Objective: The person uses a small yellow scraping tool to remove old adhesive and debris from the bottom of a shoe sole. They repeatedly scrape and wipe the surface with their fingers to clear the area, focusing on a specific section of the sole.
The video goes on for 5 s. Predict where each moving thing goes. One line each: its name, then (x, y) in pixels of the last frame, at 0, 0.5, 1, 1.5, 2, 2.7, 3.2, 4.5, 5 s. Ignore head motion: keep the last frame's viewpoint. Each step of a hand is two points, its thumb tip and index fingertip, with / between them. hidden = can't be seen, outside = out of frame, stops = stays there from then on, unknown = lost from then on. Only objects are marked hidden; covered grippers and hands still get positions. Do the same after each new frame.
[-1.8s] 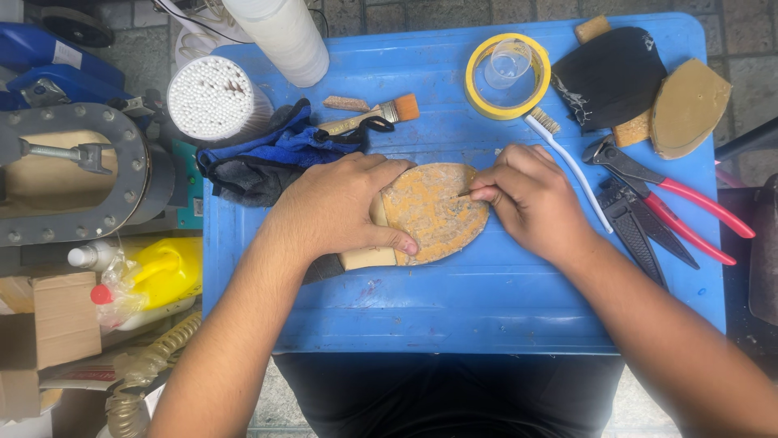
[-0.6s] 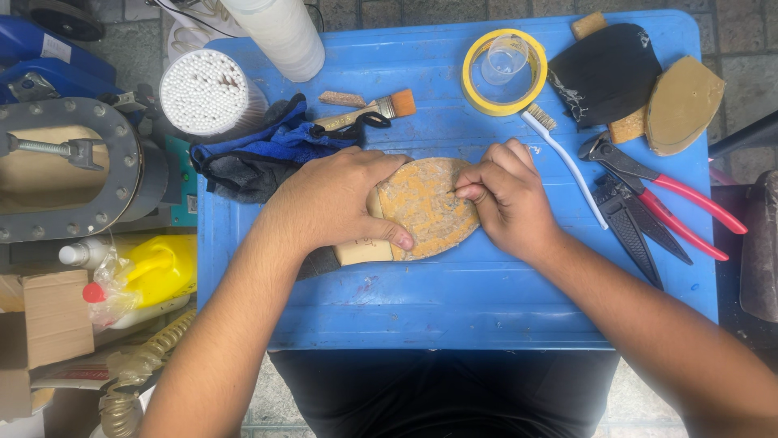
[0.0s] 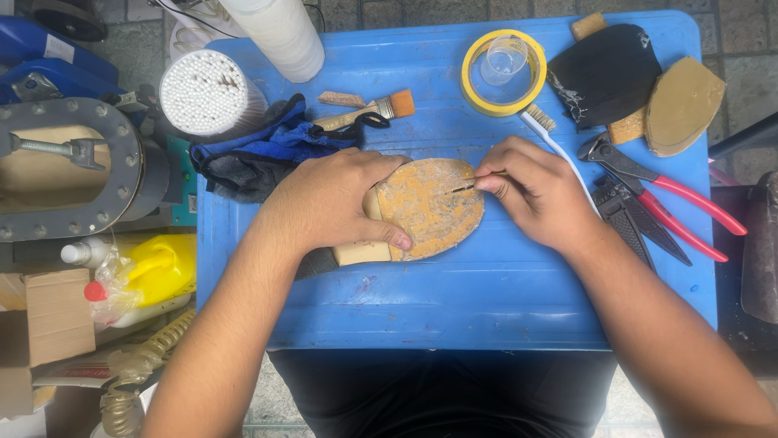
black shoe with worn tan sole: (370, 220) (367, 222) (368, 222) (369, 223) (368, 225) (371, 229) (371, 237) (360, 236) (371, 233)
small yellow scraper blade: (489, 175) (468, 199) (466, 202) (465, 205) (491, 181) (481, 189) (432, 220) (411, 196) (463, 175)
left hand: (407, 258)/(404, 166) (400, 263)/(422, 171) (400, 264)/(422, 170) (402, 263)/(424, 169) (409, 242)/(413, 167) (373, 202)/(372, 198) (375, 232)/(387, 201) (378, 283)/(379, 180) (362, 266)/(392, 188)
right hand: (477, 185)/(482, 176) (461, 209)/(464, 200) (459, 212)/(466, 202) (468, 217)/(459, 203) (477, 191)/(479, 184) (475, 204)/(473, 185) (437, 230)/(433, 218) (428, 206)/(422, 193) (477, 178)/(465, 167)

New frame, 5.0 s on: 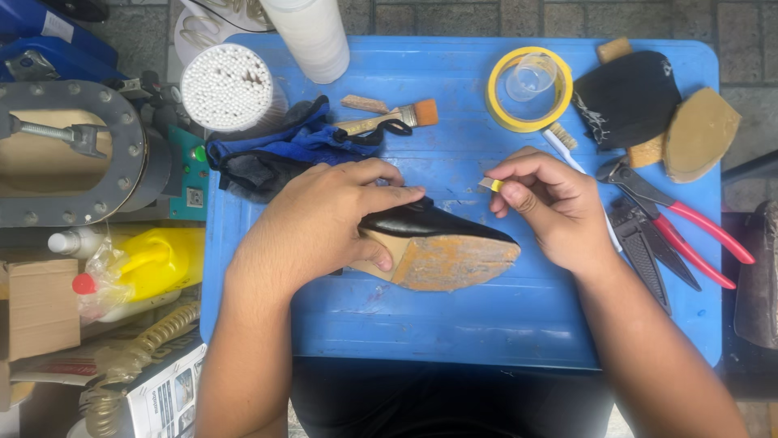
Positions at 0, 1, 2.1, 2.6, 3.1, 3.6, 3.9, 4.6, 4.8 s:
small yellow scraper blade: (500, 187) (527, 193) (499, 195) (540, 190) (545, 221) stops
left hand: (384, 272)/(420, 195) (457, 236)/(456, 184) (461, 238)/(472, 188) (471, 212)/(472, 202) (460, 205)/(460, 193) (462, 186)/(462, 178) (466, 161)/(452, 161) (464, 163)/(449, 162) (464, 190)/(458, 180)
right hand: (504, 190)/(493, 178) (499, 203)/(494, 191) (490, 208)/(486, 202) (532, 196)/(532, 189) (498, 220)/(504, 168) (454, 204)/(460, 169) (471, 202)/(471, 177) (475, 201)/(475, 192) (480, 197)/(483, 193)

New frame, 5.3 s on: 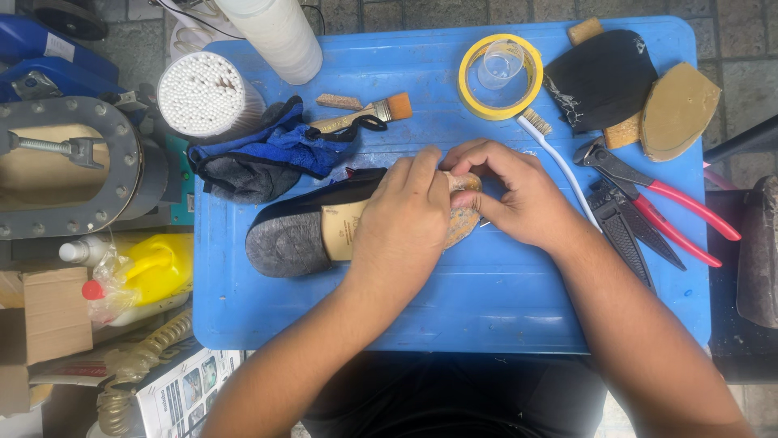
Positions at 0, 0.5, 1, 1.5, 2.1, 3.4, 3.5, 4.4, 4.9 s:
small yellow scraper blade: (501, 215) (501, 215) (501, 215) (501, 215) (517, 209) (489, 182) (487, 185) (483, 186) (493, 177)
left hand: (442, 206)/(438, 179) (441, 201)/(439, 184) (436, 193)/(428, 186) (412, 178)/(403, 169) (444, 201)/(436, 193) (459, 216)/(416, 177) (457, 218)/(416, 180) (458, 220)/(421, 166) (458, 222)/(426, 170)
right hand: (453, 202)/(457, 171) (458, 200)/(459, 171) (454, 201)/(457, 173) (457, 201)/(460, 174) (503, 220)/(505, 187) (490, 188)/(487, 182) (491, 190)/(489, 186) (484, 184)/(485, 185) (500, 177)/(491, 170)

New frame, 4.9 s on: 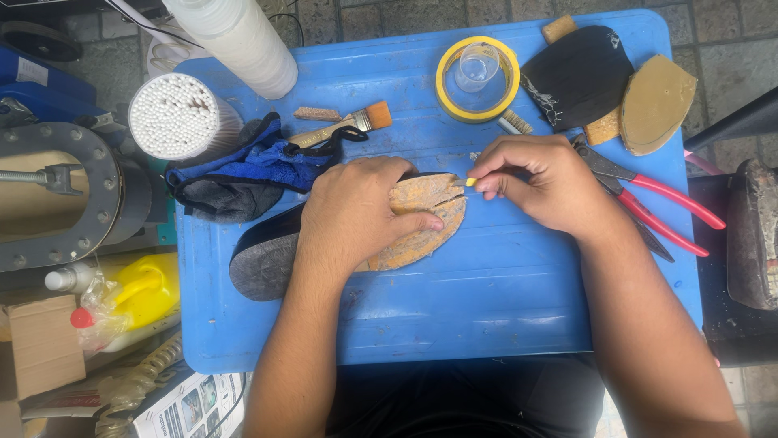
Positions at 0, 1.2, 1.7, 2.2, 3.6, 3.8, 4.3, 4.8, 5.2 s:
small yellow scraper blade: (477, 183) (499, 204) (495, 209) stops
left hand: (444, 230)/(409, 179) (444, 227)/(450, 188) (457, 208)/(452, 191) (458, 211)/(454, 193) (459, 206)/(466, 174) (455, 206)/(468, 168) (467, 184)/(469, 167) (462, 192)/(474, 168) (468, 183)/(474, 166)
right hand: (483, 182)/(473, 176) (499, 204)/(494, 198) (466, 222)/(454, 178) (457, 218)/(458, 189) (457, 216)/(461, 153) (452, 214)/(459, 153) (452, 213)/(463, 157) (451, 213)/(462, 145) (452, 207)/(466, 144)

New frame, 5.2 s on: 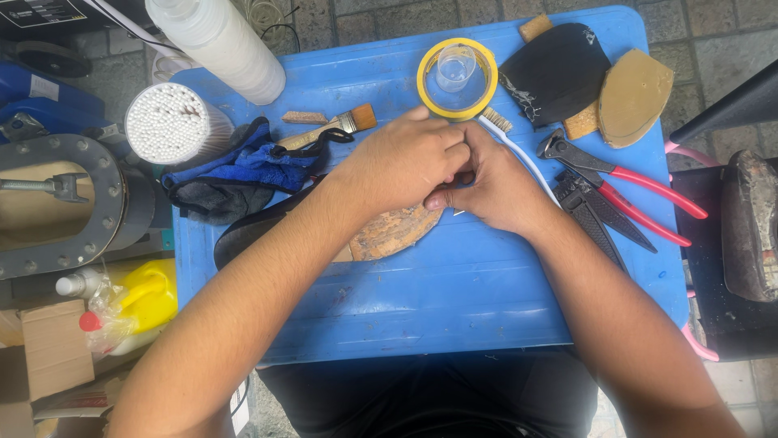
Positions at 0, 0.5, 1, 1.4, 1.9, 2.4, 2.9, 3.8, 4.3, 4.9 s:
black shoe with worn tan sole: (334, 221) (331, 223) (328, 221) (324, 220) (324, 221) (323, 223) (325, 225) (324, 231) (320, 226) (315, 229)
left hand: (444, 181)/(448, 165) (467, 160)/(454, 148) (455, 110)/(430, 121) (452, 110)/(429, 119) (453, 110)/(426, 119) (453, 122)/(426, 127) (452, 124)/(429, 125) (424, 157)/(419, 153) (372, 141)/(374, 157) (378, 204)/(376, 159)
right hand: (428, 206)/(439, 144) (430, 206)/(434, 154) (445, 174)/(434, 169) (442, 171)/(425, 164) (460, 166)/(457, 165) (436, 181)/(432, 171) (438, 184)/(435, 168) (445, 200)/(441, 177) (434, 183)/(426, 173) (441, 183)/(436, 174)

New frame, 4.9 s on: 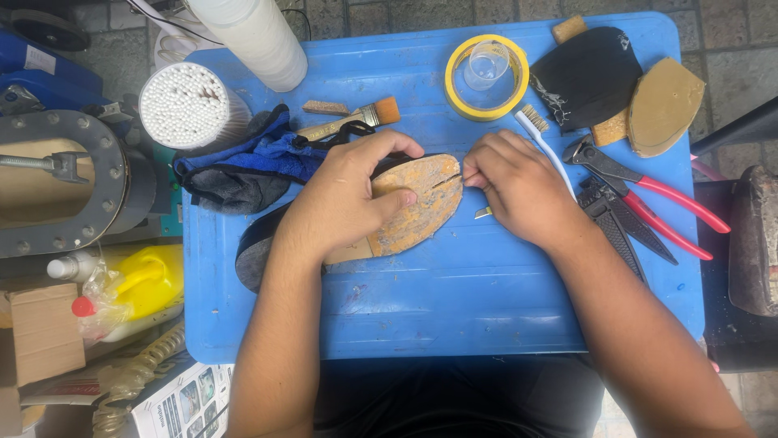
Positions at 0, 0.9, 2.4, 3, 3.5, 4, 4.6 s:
left hand: (415, 198)/(417, 150) (423, 199)/(427, 154) (438, 164)/(434, 154) (442, 175)/(442, 155) (437, 159)/(437, 136) (415, 155)/(407, 144) (418, 185)/(412, 157)
right hand: (476, 180)/(473, 171) (453, 176)/(455, 164) (440, 177)/(441, 160) (453, 166)/(460, 160) (449, 172)/(458, 159) (439, 182)/(441, 169) (497, 229)/(497, 203)

